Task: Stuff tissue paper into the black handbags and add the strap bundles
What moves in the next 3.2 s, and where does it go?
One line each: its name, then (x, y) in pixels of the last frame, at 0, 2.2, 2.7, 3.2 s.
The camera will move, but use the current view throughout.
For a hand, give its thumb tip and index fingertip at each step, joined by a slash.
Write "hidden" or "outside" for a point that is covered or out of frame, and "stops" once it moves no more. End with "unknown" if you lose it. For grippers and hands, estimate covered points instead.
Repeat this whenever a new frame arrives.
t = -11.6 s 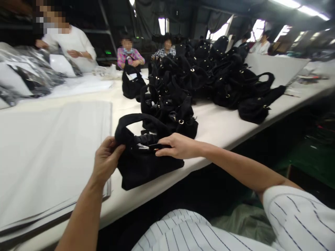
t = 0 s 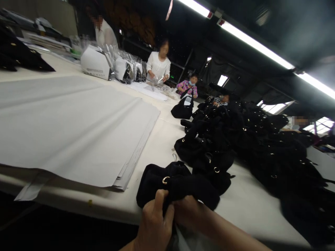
black handbag with gold rings: (174, 190) hidden (165, 220) (178, 225)
large tissue paper sheet: (181, 238) (221, 180) (183, 149) (220, 123)
right hand: (167, 201)/(157, 205) (217, 190)/(204, 168) (182, 180)/(180, 167) (233, 192)/(210, 168)

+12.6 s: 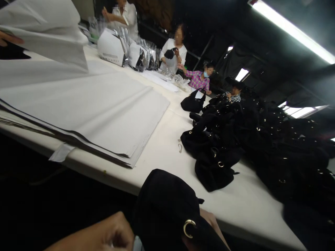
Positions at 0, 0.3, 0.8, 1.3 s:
black handbag with gold rings: (170, 215) (156, 247) outside (158, 244)
left hand: (135, 236)/outside (138, 210)/(142, 206) (151, 209)/(148, 218) (145, 203)/(142, 214)
right hand: (183, 222)/(189, 236) outside outside/(161, 230) outside/(164, 239)

